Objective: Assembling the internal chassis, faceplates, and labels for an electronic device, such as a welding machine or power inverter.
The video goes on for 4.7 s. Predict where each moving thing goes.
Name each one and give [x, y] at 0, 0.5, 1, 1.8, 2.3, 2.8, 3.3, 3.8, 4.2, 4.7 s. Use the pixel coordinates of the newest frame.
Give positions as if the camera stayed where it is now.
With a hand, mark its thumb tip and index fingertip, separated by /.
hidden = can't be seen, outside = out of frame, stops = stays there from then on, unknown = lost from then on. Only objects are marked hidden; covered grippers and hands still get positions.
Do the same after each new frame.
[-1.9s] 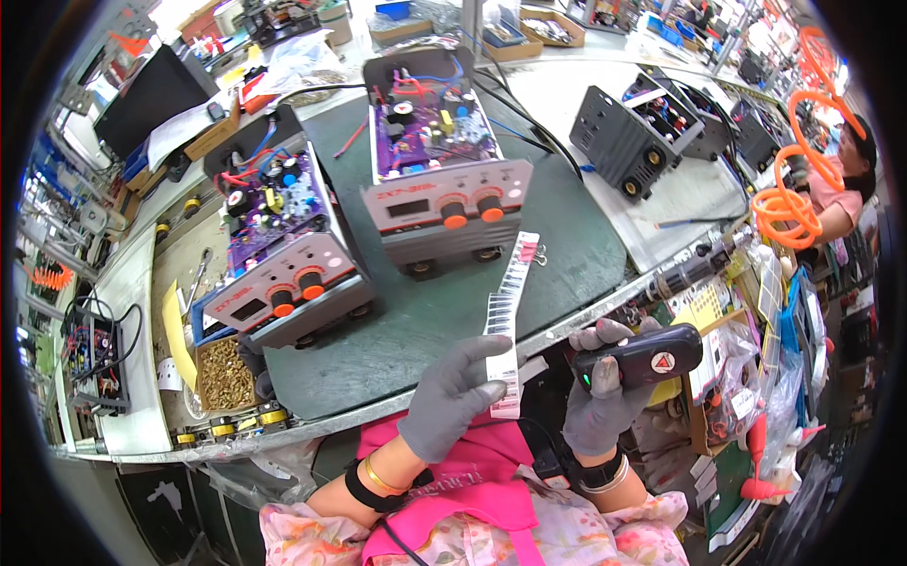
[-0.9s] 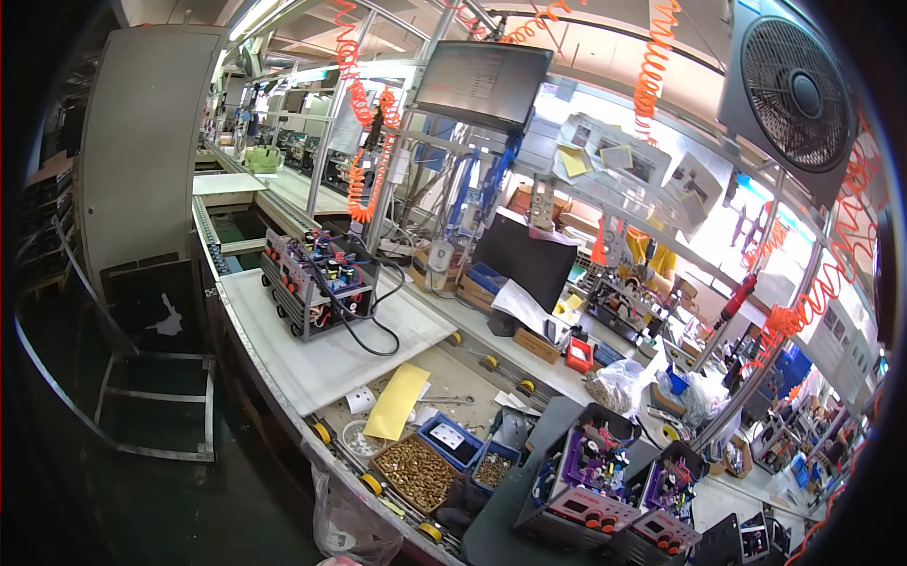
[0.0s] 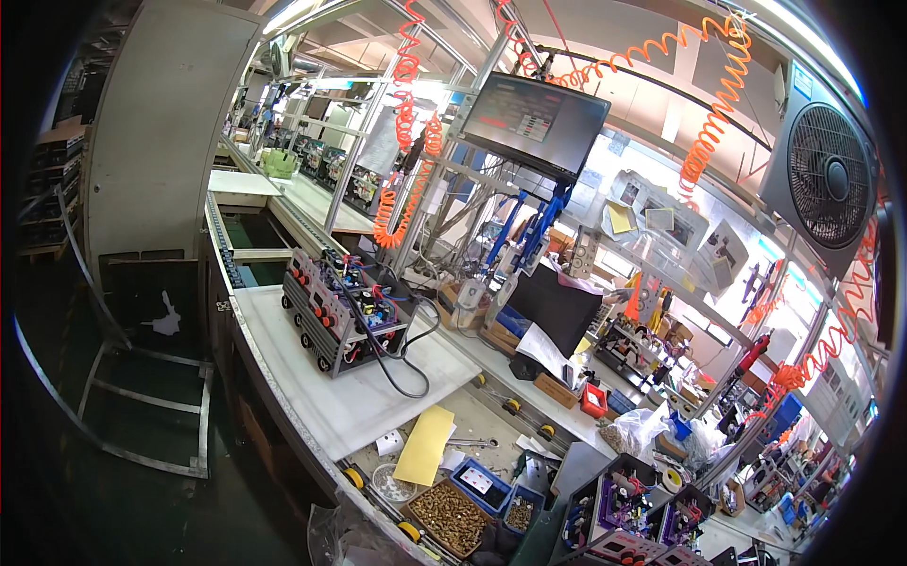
right hand: outside outside/[672, 559] outside outside outside outside outside stops

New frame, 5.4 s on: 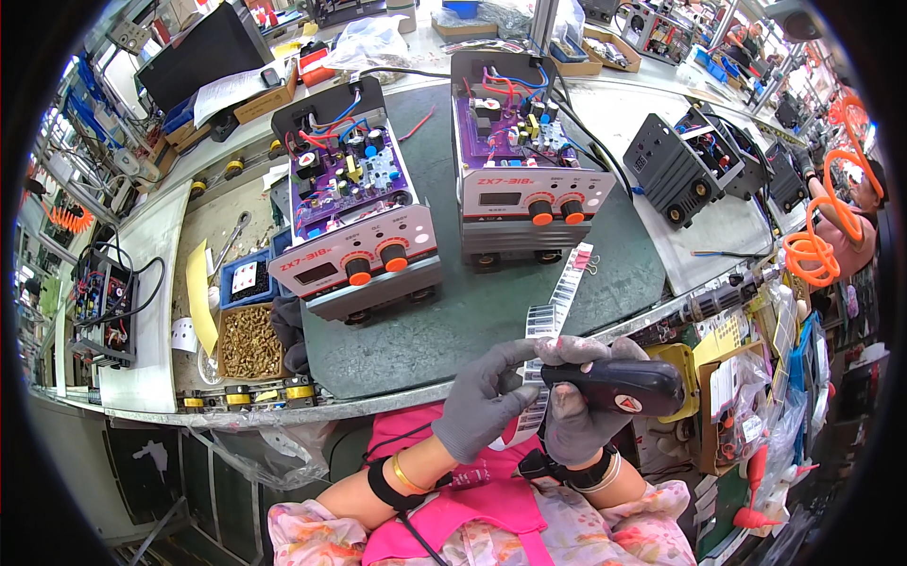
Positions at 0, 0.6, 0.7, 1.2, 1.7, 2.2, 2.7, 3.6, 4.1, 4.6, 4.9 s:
barcode label strip: [539, 340] [525, 353] [522, 352] [520, 351] [527, 346] [529, 343] [538, 353] [547, 343] [551, 347] [538, 343] [535, 345]
black handheld barcode scanner: [615, 385] [655, 363] [654, 363] [641, 348] [575, 329] [576, 327] [657, 334] [623, 372] [629, 364] [597, 320] [568, 324]
left hand: [533, 390]/[536, 347] [516, 381]/[520, 333] [513, 379]/[515, 328] [513, 375]/[519, 340] [524, 369]/[521, 335] [531, 372]/[526, 335] [539, 382]/[539, 336] [547, 389]/[547, 345] [551, 393]/[553, 348] [544, 374]/[536, 330] [544, 366]/[528, 314]
right hand: [553, 396]/[612, 346] [619, 359]/[667, 322] [617, 359]/[666, 320] [605, 353]/[663, 310] [541, 371]/[550, 349] [540, 370]/[549, 348] [625, 345]/[667, 294] [565, 394]/[627, 335] [574, 377]/[646, 317] [569, 350]/[576, 335] [542, 366]/[551, 351]

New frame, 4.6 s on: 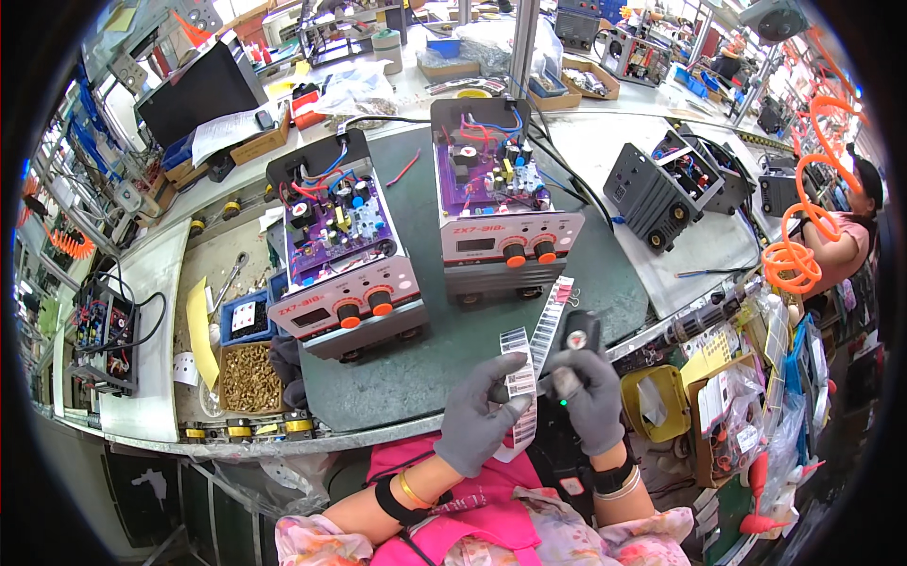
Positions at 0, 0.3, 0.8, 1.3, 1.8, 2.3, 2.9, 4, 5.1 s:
barcode label strip: [520, 374] [518, 375] [524, 368] [506, 376] hidden hidden hidden hidden [492, 397]
black handheld barcode scanner: [577, 348] [549, 354] [555, 354] [587, 328] [536, 287] [460, 283] [387, 279] [375, 290] [539, 385]
left hand: [527, 402]/[518, 361] [526, 395]/[509, 347] [528, 379]/[509, 329] [483, 380]/[485, 335] [465, 425]/[466, 376] [453, 444]/[455, 392] [454, 432]/[456, 384] [452, 450]/[453, 395] [481, 436]/[476, 391]
right hand: [550, 378]/[558, 363] [525, 395]/[533, 380] [527, 385]/[535, 380] [568, 332]/[590, 290] [489, 305]/[509, 260] [404, 321]/[457, 252] [349, 333]/[369, 269] [341, 328]/[346, 282] [515, 420]/[515, 405]

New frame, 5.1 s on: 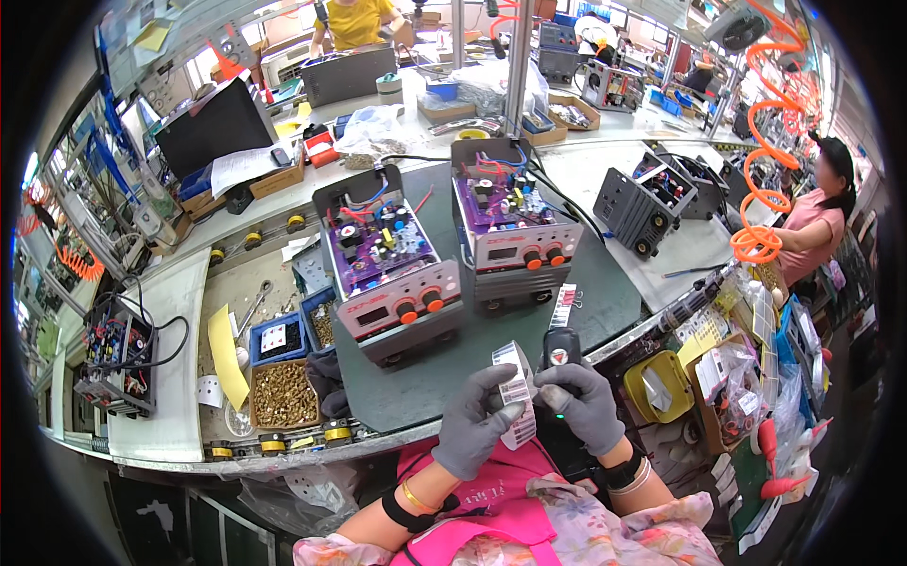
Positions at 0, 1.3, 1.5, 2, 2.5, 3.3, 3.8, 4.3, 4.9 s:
barcode label strip: [516, 389] [584, 381] [684, 395] [663, 420] [753, 398] hidden hidden hidden hidden
black handheld barcode scanner: [561, 359] [590, 303] [714, 308] hidden hidden hidden hidden hidden hidden
open welding machine with orange knobs: [387, 269] [387, 269] [387, 269] [387, 269] [386, 256] [375, 257] [368, 263] [391, 235] [390, 270]
black power cables: [570, 201] [570, 201] [570, 201] [570, 201] [570, 201] [521, 162] [561, 94] [575, 194] [599, 231]
left hand: [520, 407]/[510, 371] [554, 477]/[580, 461] [607, 482]/[645, 466] [592, 428]/[605, 395] [397, 348]/[342, 315] [374, 366]/[368, 337] [383, 354]/[369, 338] [291, 214]/[292, 209] [382, 198]/[391, 191]
right hand: [545, 391]/[543, 381] [577, 318]/[586, 317] [717, 330]/[718, 328] [802, 300]/[807, 284] [592, 237]/[605, 205] [531, 171]/[528, 158] [561, 104]/[557, 103] [571, 226]/[564, 233] [627, 260]/[638, 251]

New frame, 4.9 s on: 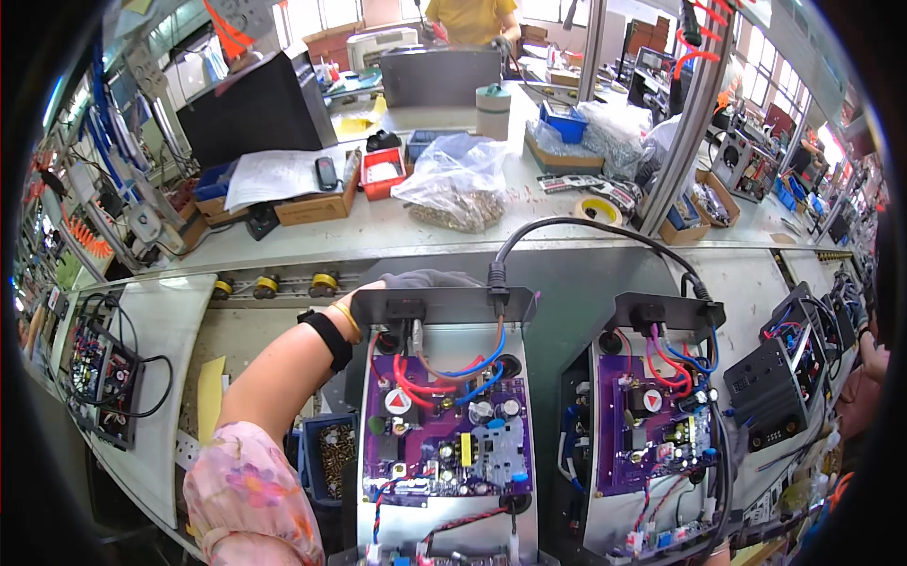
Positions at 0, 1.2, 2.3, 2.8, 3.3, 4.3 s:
green pallet board: [550, 424] [492, 471] [168, 460] [125, 430] [125, 402] hidden
black power cables: [716, 396] [678, 276] hidden hidden hidden hidden
white pallet board: [765, 368] [765, 368] [765, 368] [765, 368] [765, 368] [715, 341]
grey open welding machine chassis: [772, 385] [772, 385] [772, 385] [772, 385] [772, 385] [728, 381]
left hand: [461, 308]/[477, 292] [238, 499]/[227, 468] [302, 549]/[254, 517] [214, 503]/[188, 485] [193, 482]/[174, 465] [663, 443]/[656, 433]
right hand: [726, 432]/[740, 420] [701, 423]/[705, 408] [319, 516]/[303, 480] [701, 422]/[705, 396] [699, 474]/[701, 456] [755, 428]/[757, 410]

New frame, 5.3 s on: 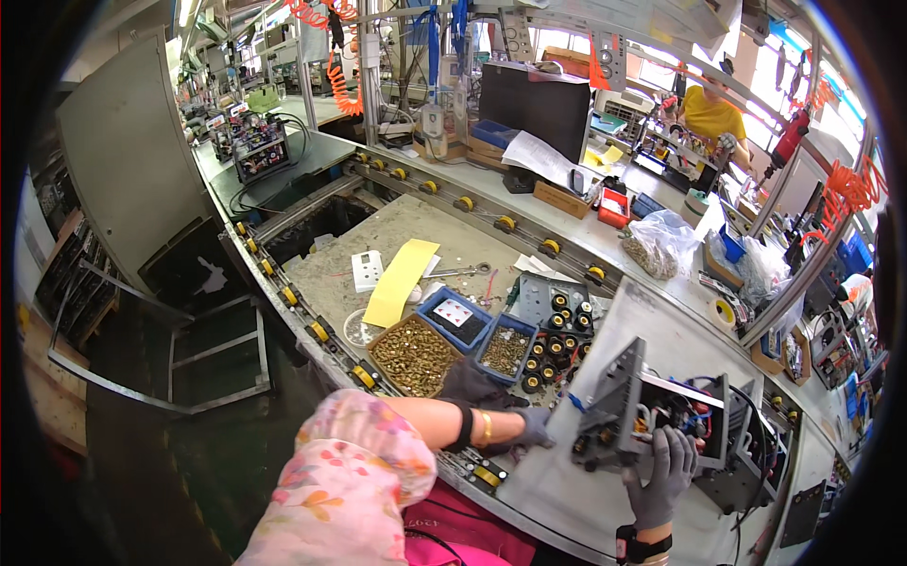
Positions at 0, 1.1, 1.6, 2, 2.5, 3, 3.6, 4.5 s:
white pallet board: [652, 432] [607, 412] stops
grey open welding machine chassis: [655, 415] [585, 369] [591, 379] stops
white sheet of red triangle stickers: [452, 313] [449, 297] [531, 404] [559, 438] [579, 453] [577, 436] [565, 469] [658, 490]
left hand: [552, 446]/[549, 434] [453, 312]/[445, 297] [510, 427]/[520, 407] [528, 450]/[539, 440] [543, 455]/[547, 450] [546, 443]/[548, 442] [535, 469]/[539, 468] [604, 497]/[607, 488]
right hand: [630, 464]/[665, 433] [571, 420]/[597, 390] [516, 452]/[540, 408] [552, 471]/[590, 436] [559, 476]/[564, 463] [581, 469]/[586, 453] [636, 386]/[640, 371] [617, 504]/[629, 495]

